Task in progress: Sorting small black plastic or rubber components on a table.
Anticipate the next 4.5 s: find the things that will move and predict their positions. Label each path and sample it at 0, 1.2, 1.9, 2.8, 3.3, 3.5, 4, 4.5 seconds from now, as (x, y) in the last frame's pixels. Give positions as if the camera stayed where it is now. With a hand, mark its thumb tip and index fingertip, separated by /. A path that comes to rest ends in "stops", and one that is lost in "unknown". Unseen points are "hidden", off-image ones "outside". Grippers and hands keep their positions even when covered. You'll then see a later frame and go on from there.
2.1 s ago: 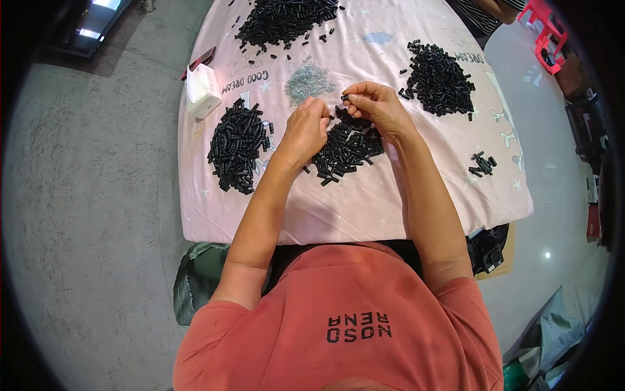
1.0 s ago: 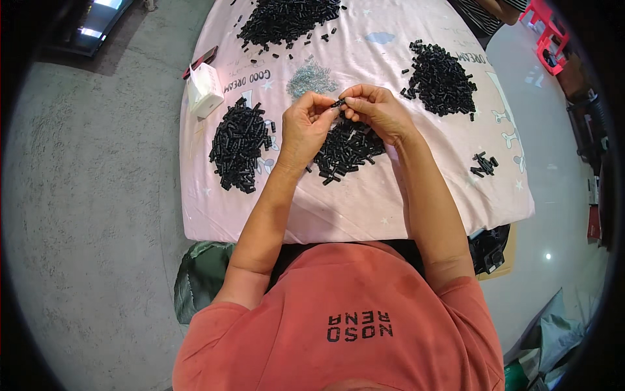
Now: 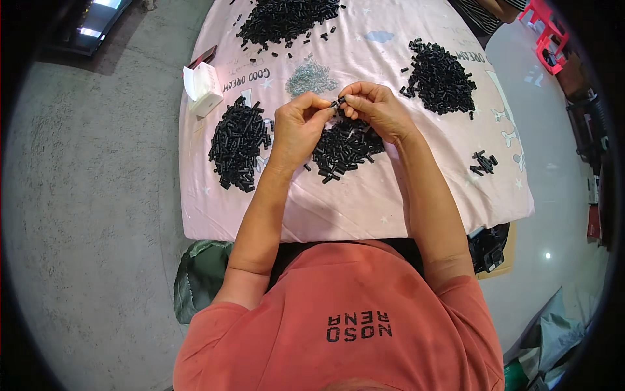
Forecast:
small black plastic clip piece: (341, 101) (339, 113) (340, 114) (256, 105) hidden hidden hidden hidden
small black plastic clip piece: (335, 104) (337, 115) (339, 116) (255, 107) hidden hidden hidden hidden
small black plastic clip piece: hidden hidden hidden hidden (340, 111) (343, 110) (337, 104) (349, 96)
left hand: (330, 109)/(330, 108) (336, 123)/(338, 105) (344, 125)/(342, 110) (265, 122)/(264, 117) (332, 112)/(334, 108) (336, 111)/(339, 105) (333, 107)/(335, 102) (310, 97)/(312, 93)
right hand: (346, 98)/(340, 96) (341, 105)/(337, 97) (342, 108)/(339, 99) (364, 86)/(359, 84) (360, 89)/(356, 86) (358, 91)/(354, 88) (342, 105)/(340, 101) (354, 99)/(352, 95)

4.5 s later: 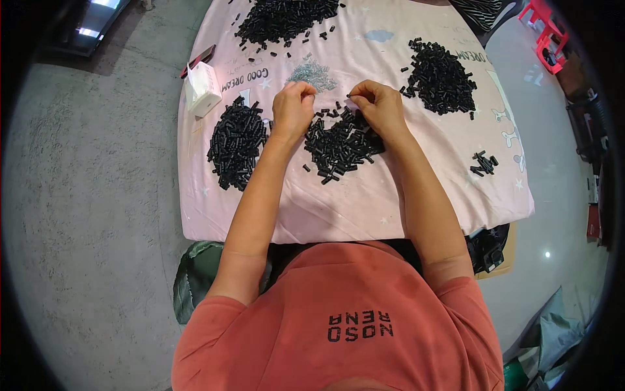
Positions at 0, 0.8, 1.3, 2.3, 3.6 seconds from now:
left hand: (309, 96)/(312, 92) (313, 96)/(317, 92) (317, 101)/(315, 101) (330, 121)/(330, 120) (353, 116)/(354, 109)
right hand: (354, 98)/(352, 95) (356, 100)/(356, 98) (359, 94)/(357, 91) (359, 93)/(356, 89) (373, 81)/(365, 78)

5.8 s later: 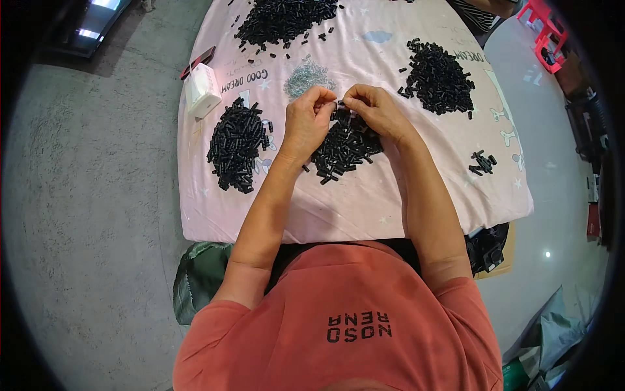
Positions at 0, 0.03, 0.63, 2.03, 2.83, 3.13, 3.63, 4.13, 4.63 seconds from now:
small black plastic clip piece: (340, 103) (340, 103) (341, 102) (351, 88) (351, 91) (349, 92) (346, 94) (344, 99) (343, 102)
left hand: (332, 104)/(333, 98) (331, 104)/(333, 98) (335, 105)/(336, 100) (319, 103)/(318, 102) (333, 105)/(330, 104) (340, 100)/(337, 96) (341, 101)/(338, 99) (339, 106)/(337, 104) (345, 109)/(340, 95)
right hand: (345, 102)/(348, 106) (345, 102)/(348, 106) (344, 101)/(348, 108) (353, 91)/(352, 89) (354, 91)/(350, 89) (353, 90)/(348, 89) (350, 93)/(346, 90) (348, 96)/(342, 95) (344, 97)/(340, 92)

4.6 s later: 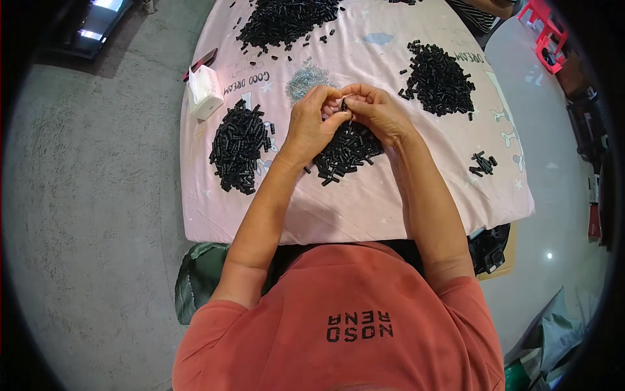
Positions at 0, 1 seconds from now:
left hand: (346, 112)/(342, 98) (308, 117)/(300, 110)
right hand: (345, 99)/(341, 95) (357, 89)/(351, 82)

